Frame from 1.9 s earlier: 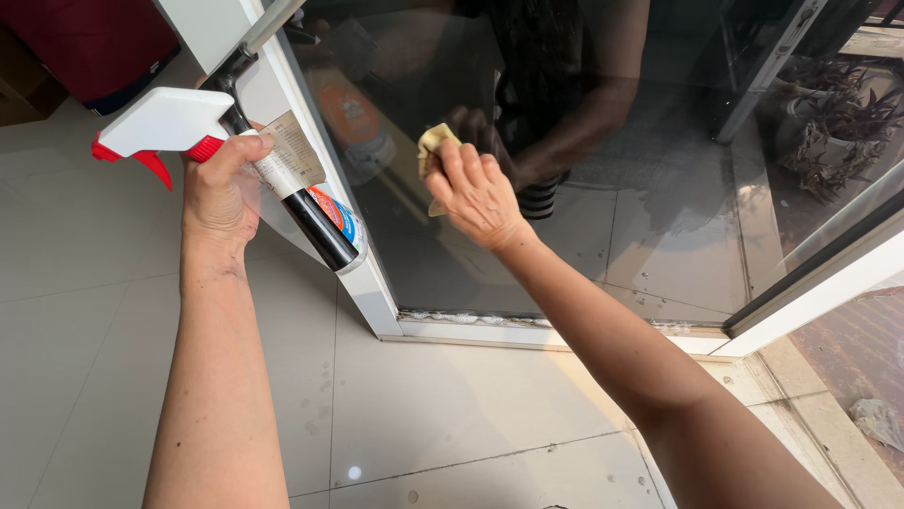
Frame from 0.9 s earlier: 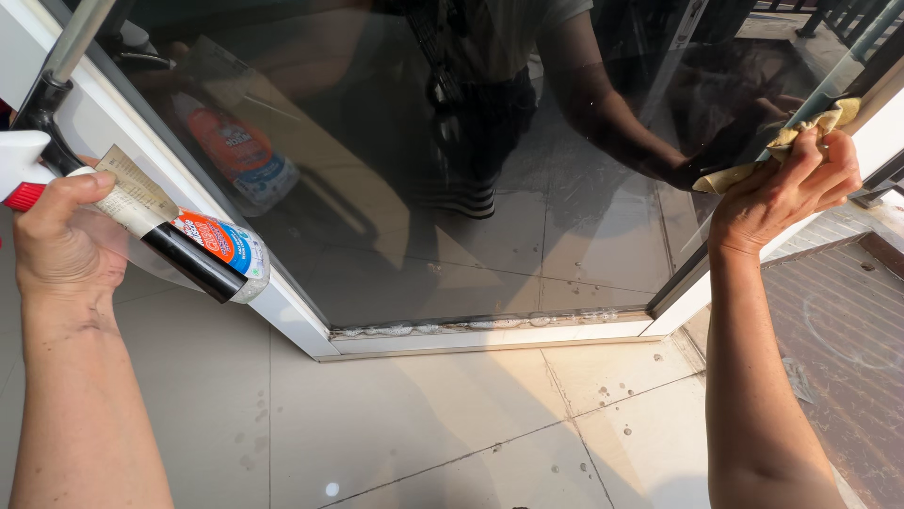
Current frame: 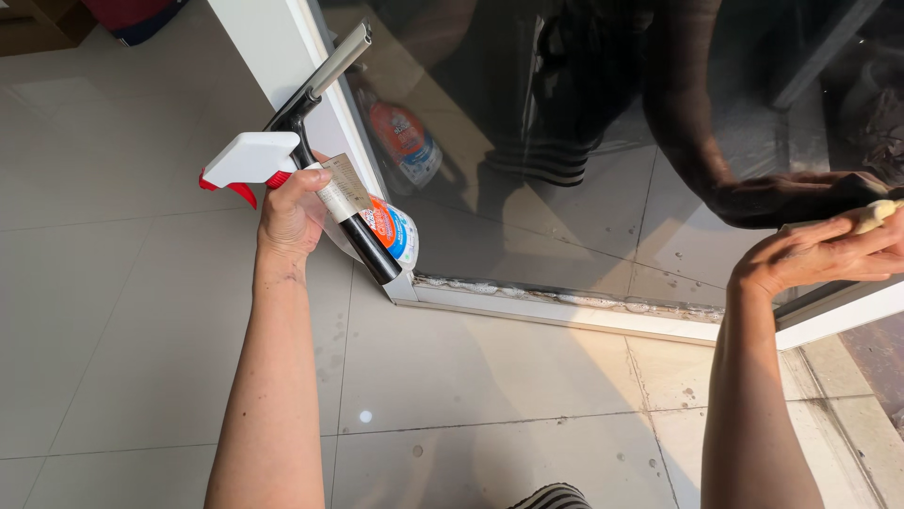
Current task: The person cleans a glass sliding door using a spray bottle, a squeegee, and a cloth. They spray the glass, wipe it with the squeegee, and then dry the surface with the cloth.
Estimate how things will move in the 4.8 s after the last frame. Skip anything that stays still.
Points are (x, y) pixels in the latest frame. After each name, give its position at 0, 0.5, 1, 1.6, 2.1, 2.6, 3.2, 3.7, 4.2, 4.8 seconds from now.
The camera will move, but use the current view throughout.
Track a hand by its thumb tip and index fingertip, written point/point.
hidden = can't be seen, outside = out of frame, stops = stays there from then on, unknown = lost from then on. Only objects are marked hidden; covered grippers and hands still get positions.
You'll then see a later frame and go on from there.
spray bottle, squeegee and scraper bunch: (322, 181) (315, 198) (310, 204) (283, 205) (294, 209) (297, 203) (294, 204) (294, 194) (297, 191) (312, 198)
yellow cloth: (864, 219) (571, 230) (539, 243) (527, 255) (529, 247) (533, 239) (544, 232) (562, 231) (553, 247) (540, 229)
left hand: (317, 176)/(320, 160) (306, 195)/(313, 177) (307, 201)/(310, 184) (282, 201)/(289, 182) (289, 204)/(294, 188) (295, 199)/(299, 181) (295, 197)/(299, 180) (293, 193)/(298, 175) (294, 192)/(300, 174) (309, 193)/(315, 175)
right hand: (848, 218)/(896, 212) (556, 254)/(564, 223) (546, 265)/(532, 245) (535, 266)/(526, 247) (537, 257)/(530, 238) (541, 265)/(528, 236) (552, 255)/(537, 232) (573, 265)/(548, 240) (565, 272)/(541, 252) (554, 250)/(534, 233)

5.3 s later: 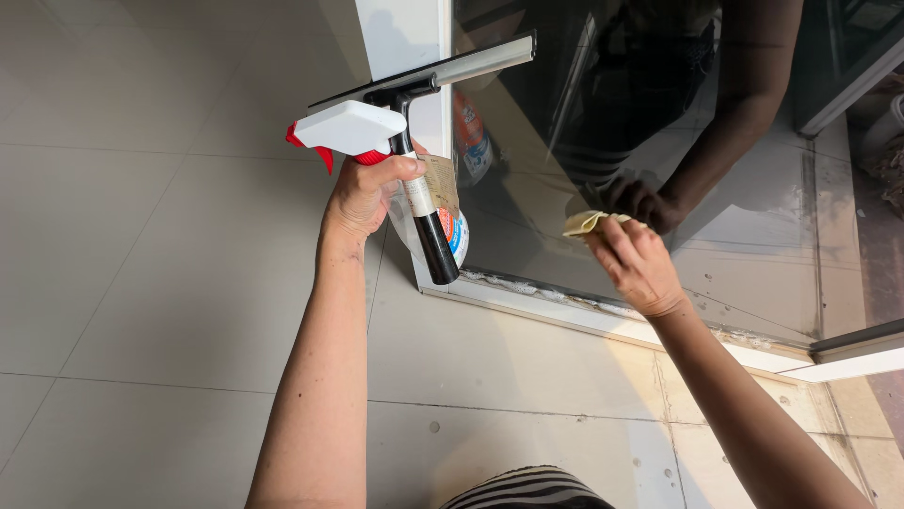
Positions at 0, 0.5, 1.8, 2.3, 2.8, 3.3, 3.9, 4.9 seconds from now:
spray bottle, squeegee and scraper bunch: (408, 167) (390, 172) (392, 171) (378, 169) (410, 188) (449, 213) (451, 216) (448, 221)
yellow cloth: (593, 225) (536, 135) (505, 236) (669, 269) (683, 350) (627, 319) (626, 319) (643, 323)
left hand: (410, 168)/(417, 151) (388, 174)/(399, 158) (386, 168)/(397, 155) (366, 161)/(376, 147) (405, 184)/(409, 165) (448, 211)/(449, 190) (450, 216)/(451, 198) (448, 218)/(449, 201)
right hand: (603, 244)/(588, 229) (518, 157)/(505, 121) (508, 258)/(485, 233) (666, 294)/(656, 261) (727, 332)/(711, 327) (661, 306)/(663, 306) (662, 309)/(668, 316) (675, 318)/(683, 318)

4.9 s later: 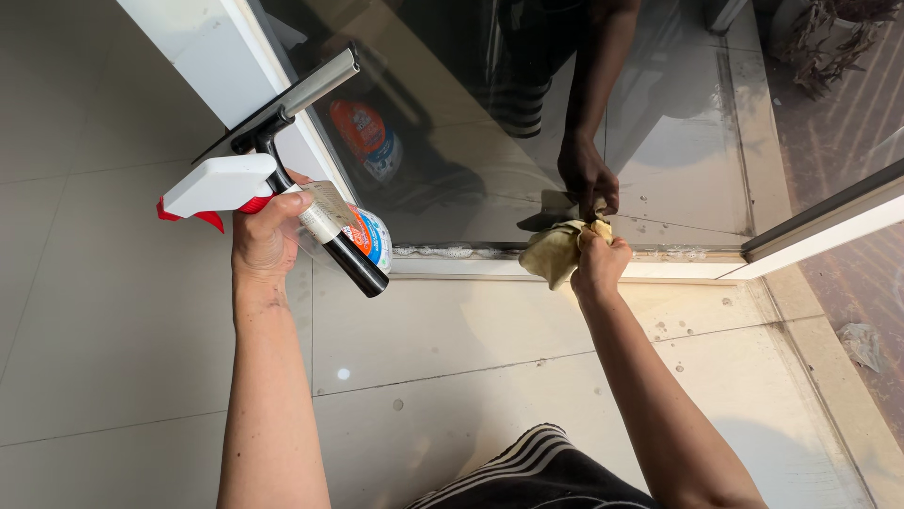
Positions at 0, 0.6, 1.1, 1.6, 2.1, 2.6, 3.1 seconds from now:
yellow cloth: (562, 247) (558, 249) (568, 253) (579, 255) (565, 243) (618, 256) (650, 251)
right hand: (588, 234)/(597, 233) (586, 232)/(598, 231) (592, 236)/(605, 236) (601, 237)/(613, 232) (581, 236)/(593, 231) (646, 246)/(641, 229) (690, 209)/(684, 211)

